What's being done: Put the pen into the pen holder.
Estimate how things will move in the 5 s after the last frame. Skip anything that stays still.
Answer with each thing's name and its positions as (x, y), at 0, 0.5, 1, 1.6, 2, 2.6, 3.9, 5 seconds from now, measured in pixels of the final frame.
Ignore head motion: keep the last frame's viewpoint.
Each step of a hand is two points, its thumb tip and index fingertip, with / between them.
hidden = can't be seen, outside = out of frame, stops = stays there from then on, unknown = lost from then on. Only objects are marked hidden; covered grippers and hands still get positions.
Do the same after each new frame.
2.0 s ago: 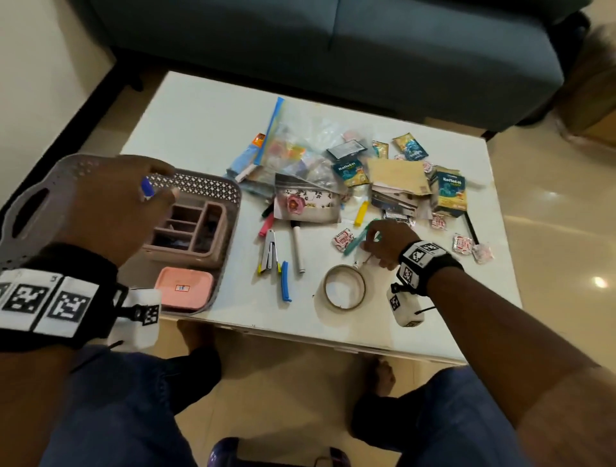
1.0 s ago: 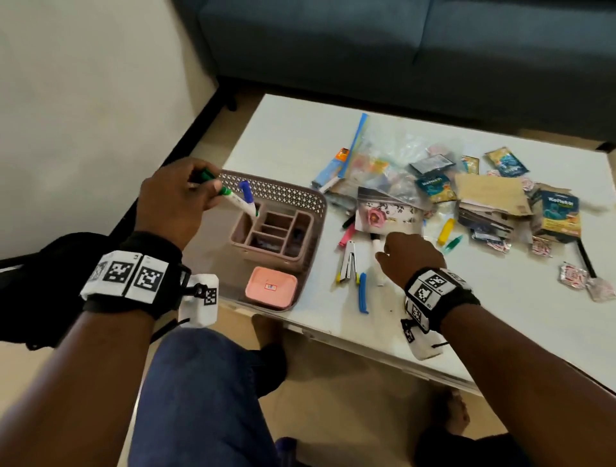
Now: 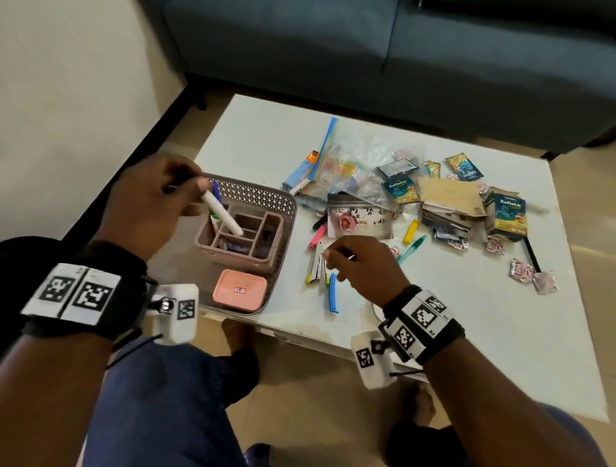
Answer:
white marker with black cap: (218, 208) (204, 230) stops
black pen with blue cap: (531, 253) (531, 253) (541, 237) (548, 207) (428, 271) (356, 259) (153, 279) (176, 246)
white marker with blue cap: hidden hidden hidden hidden hidden (534, 195) (225, 219) (201, 228)
right hand: (326, 250)/(329, 261) (366, 268)/(366, 274) (536, 249)/(541, 248) (535, 226)/(538, 227) (496, 216)/(488, 223) (544, 215)/(551, 216) (196, 193)/(195, 186) (175, 213)/(170, 199)

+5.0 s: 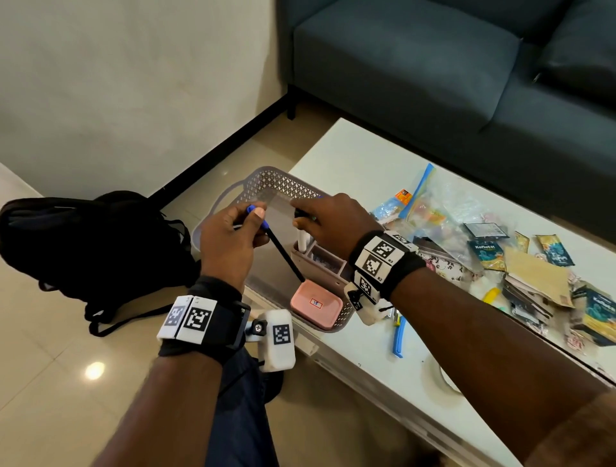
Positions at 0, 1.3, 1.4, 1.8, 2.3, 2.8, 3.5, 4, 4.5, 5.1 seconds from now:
black pen with blue cap: (278, 246) (362, 241) stops
white marker with blue cap: (303, 236) (312, 223) stops
dark pen with green cap: (400, 261) (400, 261) (400, 261) (400, 261) (400, 261) (415, 259) (438, 256) (378, 227) (365, 252) (365, 252)
white marker with red cap: (388, 221) (388, 221) (388, 221) (388, 221) (388, 221) (388, 221) (388, 221) (387, 219) (386, 217) (416, 175)
left hand: (256, 209)/(261, 203) (359, 269)/(366, 267) (385, 307)/(387, 303) (417, 352)/(391, 332) (418, 309)/(402, 298) (413, 263)/(408, 263) (426, 277)/(425, 287) (334, 251)/(344, 245) (368, 249)/(373, 246) (336, 213)/(341, 203)
right hand: (298, 219)/(294, 204) (391, 222)/(387, 205) (434, 231)/(424, 222) (497, 308)/(493, 308) (438, 296)/(422, 278) (465, 315)/(454, 302) (464, 249)/(460, 238) (381, 208)/(382, 208) (394, 203)/(387, 204) (431, 175)/(435, 165)

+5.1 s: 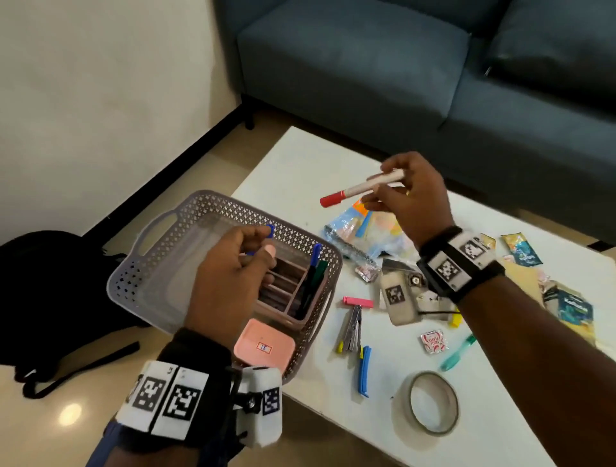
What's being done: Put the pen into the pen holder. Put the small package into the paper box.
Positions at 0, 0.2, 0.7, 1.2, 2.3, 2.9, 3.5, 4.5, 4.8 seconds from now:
white marker with red cap: (363, 188) (360, 213) (245, 256) (234, 266) (257, 283) stops
teal Koflet-H paper box: (572, 312) (572, 312) (572, 312) (572, 312) (572, 312) (580, 306) (443, 346) (421, 335) (429, 343)
teal and yellow sachet: (455, 262) (455, 262) (455, 262) (455, 262) (455, 262) (455, 262) (455, 262) (469, 250) (483, 277)
left hand: (265, 247)/(270, 234) (308, 243)/(299, 211) (233, 249)/(228, 242) (230, 262)/(226, 265) (430, 254)/(413, 241) (442, 299)/(444, 294) (446, 357)/(442, 319) (411, 354)/(415, 310) (415, 360)/(409, 326)
right hand: (376, 188)/(379, 177) (392, 212)/(391, 204) (351, 264)/(343, 268) (384, 265)/(374, 268) (479, 323)/(472, 313) (564, 317)/(600, 318) (458, 388)/(464, 331) (476, 253)/(481, 248) (506, 288)/(515, 267)

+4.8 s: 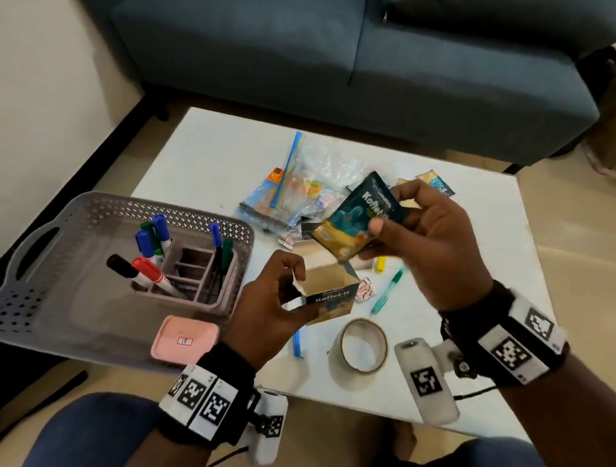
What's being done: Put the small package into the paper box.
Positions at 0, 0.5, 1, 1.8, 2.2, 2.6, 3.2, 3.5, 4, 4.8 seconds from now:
teal Koflet-H paper box: (330, 294) (327, 299) (328, 302) (322, 279) (323, 285) (325, 291) (347, 309) (366, 285) (359, 278) (377, 269)
teal and yellow sachet: (358, 218) (337, 262) (324, 286) (319, 276) (320, 277) hidden hidden hidden hidden hidden
teal and yellow sachet: (364, 187) (364, 187) (362, 189) (356, 196) (332, 240) (338, 272) (322, 298) (335, 299) (340, 293) hidden
teal and yellow sachet: (436, 184) (436, 184) (436, 184) (436, 184) (436, 184) (436, 184) (436, 184) (432, 183) (439, 160) (376, 253)
left hand: (321, 313)/(303, 283) (319, 316)/(299, 273) (323, 323)/(313, 276) (317, 309)/(306, 261) (316, 310)/(305, 263) (319, 307)/(312, 261) (334, 330)/(340, 282) (364, 323)/(354, 279) (357, 308)/(352, 267) (362, 280)/(371, 231)
right hand: (375, 222)/(384, 200) (352, 261)/(357, 247) (366, 193)/(364, 198) (366, 175)/(356, 162) (350, 220)/(332, 211) (343, 247)/(323, 244) (468, 226)/(464, 229) (438, 181)/(445, 179) (443, 173)/(446, 163) (428, 171)/(421, 173)

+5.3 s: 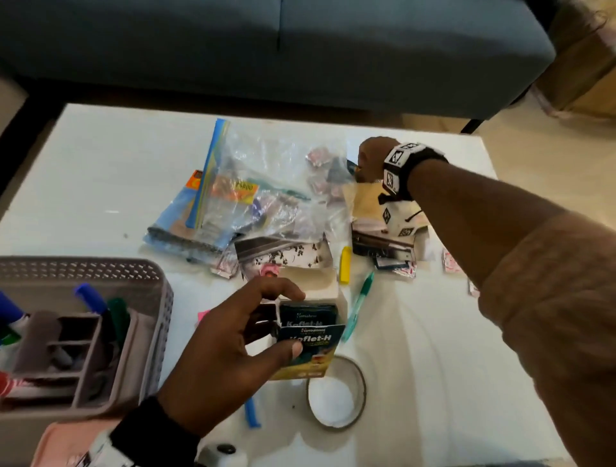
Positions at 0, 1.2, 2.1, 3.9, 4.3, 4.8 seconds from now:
teal Koflet-H paper box: (307, 343) outside outside (251, 426) (260, 432) (240, 443)
teal and yellow sachet: (353, 169) outside outside hidden hidden hidden
clear zip bag with blue seal: (269, 175) (269, 175) (269, 175) (228, 143) (235, 138) (332, 173)
left hand: (296, 351)/(302, 309) outside outside (236, 426)/(229, 439) (222, 450)/(226, 460) outside/(209, 429)
right hand: (355, 174)/(369, 171) outside outside (284, 184)/(262, 153) (285, 169)/(284, 171) (384, 209)/(396, 203)

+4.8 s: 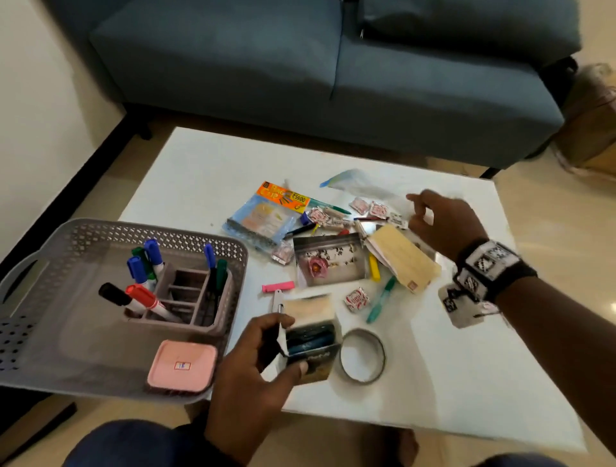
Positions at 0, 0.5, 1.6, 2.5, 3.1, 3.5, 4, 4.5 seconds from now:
teal Koflet-H paper box: (311, 345) (299, 360) (315, 380) outside outside outside outside outside
clear zip bag with blue seal: (377, 191) (426, 286) (422, 280) stops
roll of brown tape: (361, 356) (361, 356) (415, 326) (426, 370) stops
left hand: (305, 371)/(297, 328) (289, 375)/(278, 333) (306, 391)/(300, 353) outside/(286, 453) outside outside outside outside
right hand: (411, 220)/(420, 216) (432, 351)/(437, 338) (430, 329)/(445, 341) (347, 427)/(335, 417) (383, 463)/(371, 447) outside outside outside

